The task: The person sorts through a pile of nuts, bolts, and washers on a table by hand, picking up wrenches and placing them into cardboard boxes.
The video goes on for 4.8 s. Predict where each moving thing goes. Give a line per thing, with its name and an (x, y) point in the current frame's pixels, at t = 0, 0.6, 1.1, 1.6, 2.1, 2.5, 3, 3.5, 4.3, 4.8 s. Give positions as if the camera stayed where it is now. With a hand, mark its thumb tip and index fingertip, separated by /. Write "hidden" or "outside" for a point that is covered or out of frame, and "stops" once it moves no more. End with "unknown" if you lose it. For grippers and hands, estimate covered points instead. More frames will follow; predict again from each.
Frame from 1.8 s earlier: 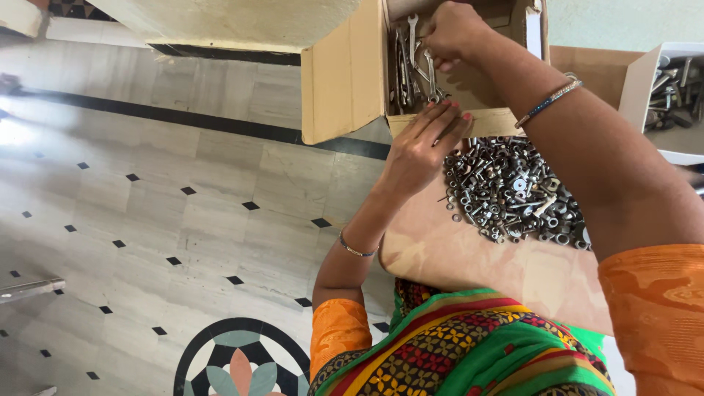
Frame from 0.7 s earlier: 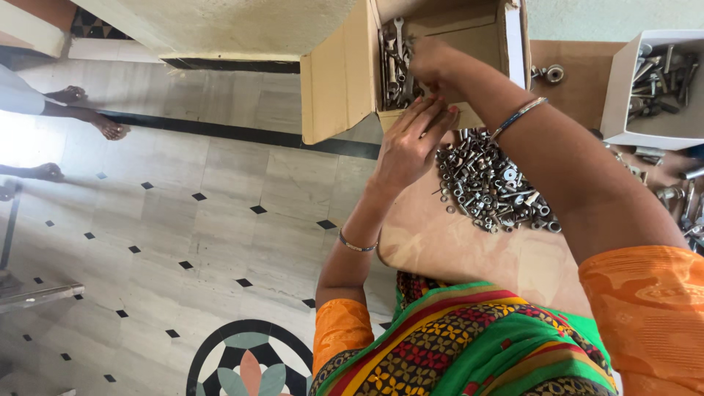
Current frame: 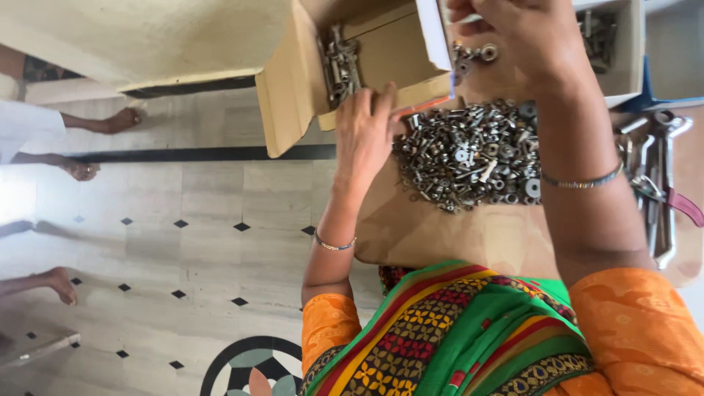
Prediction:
open cardboard box: (368, 57) (380, 73) (373, 74) (372, 80) (369, 78) (374, 73) (371, 68) (372, 68) (372, 73) (371, 75)
left hand: (394, 116)/(389, 86) (387, 97)/(390, 93) (386, 87)/(379, 83) (386, 88)/(382, 86) (386, 88)/(388, 88) (394, 94)/(394, 89) (393, 89)/(395, 82) (391, 90)/(398, 73) (396, 89)/(399, 74) (398, 90)/(399, 72)
right hand: outside/(461, 0) (491, 103)/(483, 98) (415, 145)/(406, 131) (420, 148)/(407, 133) (417, 154)/(412, 141) (433, 170)/(425, 156) (434, 132)/(426, 117) (457, 131)/(447, 117) (432, 141)/(414, 130) (391, 155)/(383, 136)

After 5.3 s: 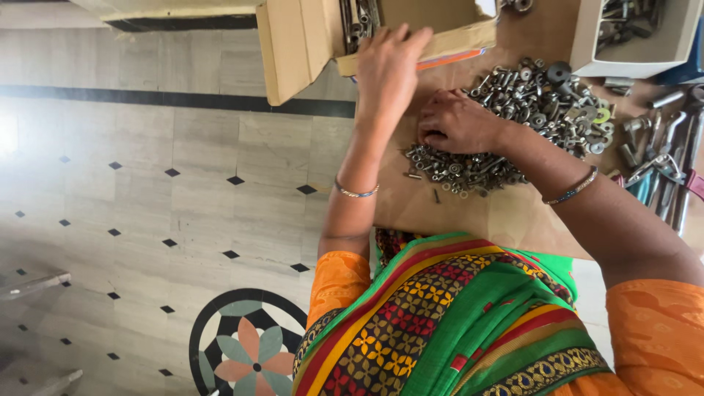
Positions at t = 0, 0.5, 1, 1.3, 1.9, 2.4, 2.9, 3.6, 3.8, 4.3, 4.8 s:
open cardboard box: (396, 22) (391, 17) (390, 10) (397, 18) (396, 18) (416, 32) (414, 35) (434, 12) stops
bunch of large metal washers: (519, 4) (519, 4) hidden hidden hidden hidden hidden (543, 39) (542, 33) (538, 21) (535, 10)
left hand: (408, 44)/(424, 25) (381, 66)/(398, 38) (385, 64)/(401, 42) (402, 60)/(420, 40) (401, 59)/(420, 38) (423, 74)/(437, 59) (431, 82)/(442, 37) (476, 101)/(487, 86) (457, 83)/(473, 70) (467, 93)/(484, 82) (538, 94)/(553, 81)
right hand: (429, 144)/(426, 136) (457, 138)/(451, 135) (476, 24)/outside (498, 37)/(507, 16) (485, 57)/(491, 33) (501, 65)/(512, 41) (509, 59)/(514, 49) (567, 41)/(544, 26) (545, 55)/(523, 41) (508, 56)/(512, 43) (526, 39)/(527, 18)

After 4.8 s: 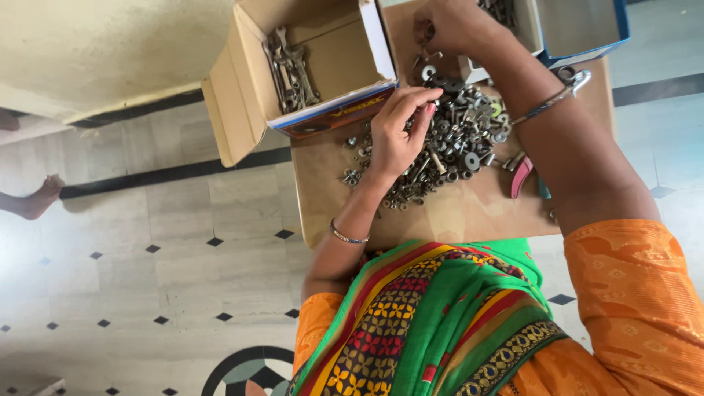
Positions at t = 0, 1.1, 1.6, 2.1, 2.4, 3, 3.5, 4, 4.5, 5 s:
bunch of large metal washers: (425, 31) (466, 62) (468, 47) (459, 66) (454, 70) (451, 67) (449, 61) (442, 68) (458, 50) outside
steel bolt: hidden (471, 33) (469, 29) (467, 2) outside outside (463, 12) (465, 1) hidden hidden
left hand: (430, 103)/(436, 91) (459, 71)/(453, 51) (465, 56)/(455, 35) (454, 69)/(456, 52) (448, 70)/(453, 53) (442, 70)/(448, 51) (422, 51)/(438, 40) (428, 60)/(437, 47) (410, 43)/(445, 28) (451, 9)/outside
right hand: (427, 55)/(422, 38) (468, 48)/(461, 40) (479, 23)/(474, 17) outside outside outside outside outside (473, 29)/(471, 14) outside

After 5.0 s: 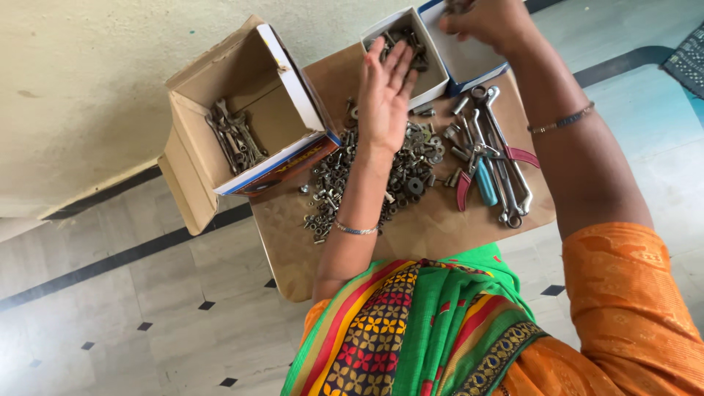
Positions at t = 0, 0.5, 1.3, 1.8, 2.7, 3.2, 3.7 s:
bunch of large metal washers: (453, 11) (445, 35) (433, 46) stops
few dark metal washers: (353, 112) (357, 112) (363, 112) (357, 114) (390, 60) (457, 35) hidden
left hand: (367, 62)/(382, 40) (371, 106)/(376, 102) (334, 147)/(335, 139) (342, 144)/(342, 136) (346, 143)/(342, 133) (364, 136)/(360, 124) (344, 131)/(343, 123)
right hand: (440, 32)/(446, 17) (453, 39)/(450, 19) (365, 103)/(367, 100) (365, 108)/(370, 100) (403, 68)/(400, 54) (460, 19)/(463, 23) (396, 62)/(392, 61)

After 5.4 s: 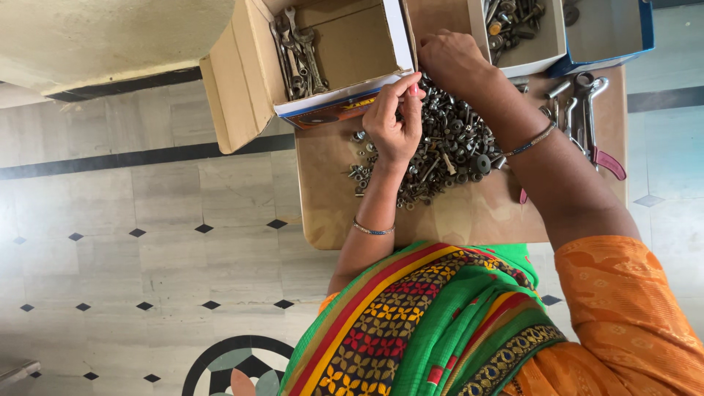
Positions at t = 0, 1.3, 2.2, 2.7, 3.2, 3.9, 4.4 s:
thick black washer: (489, 83) (489, 83) (489, 83) (489, 83) (489, 83) (489, 83) (503, 80)
left hand: (413, 85)/(416, 75) (416, 86)/(419, 74) (400, 82)/(400, 70) (420, 117)/(425, 111) (440, 133)/(442, 122) (465, 122)/(464, 110) (475, 91)/(479, 60)

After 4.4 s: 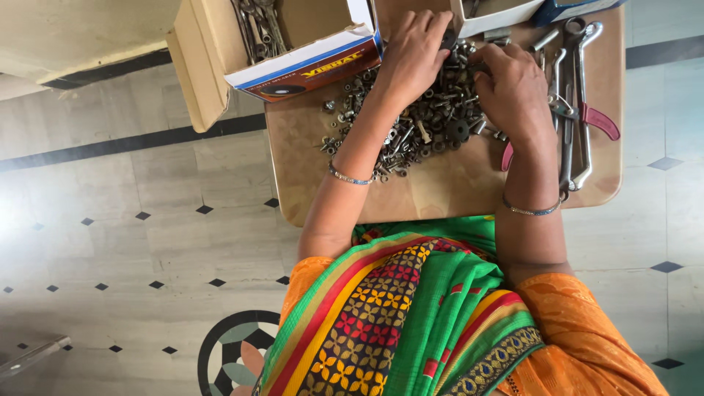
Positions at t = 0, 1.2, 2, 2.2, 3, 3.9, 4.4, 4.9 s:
open cardboard box: (292, 40) (292, 40) (292, 40) (292, 40) (292, 40) (292, 40) (292, 55) (285, 35)
left hand: (445, 53)/(446, 17) (428, 63)/(449, 31) (392, 106)/(396, 100) (392, 123)/(393, 117) (378, 95)/(381, 90) (366, 93)/(366, 88) (319, 63)/(292, 44) (288, 44)/(276, 49)
right hand: (481, 75)/(476, 55) (488, 61)/(484, 54) (437, 110)/(431, 93) (433, 122)/(424, 101) (416, 144)/(408, 135) (447, 99)/(450, 95) (457, 89)/(457, 84) (402, 49)/(400, 44)

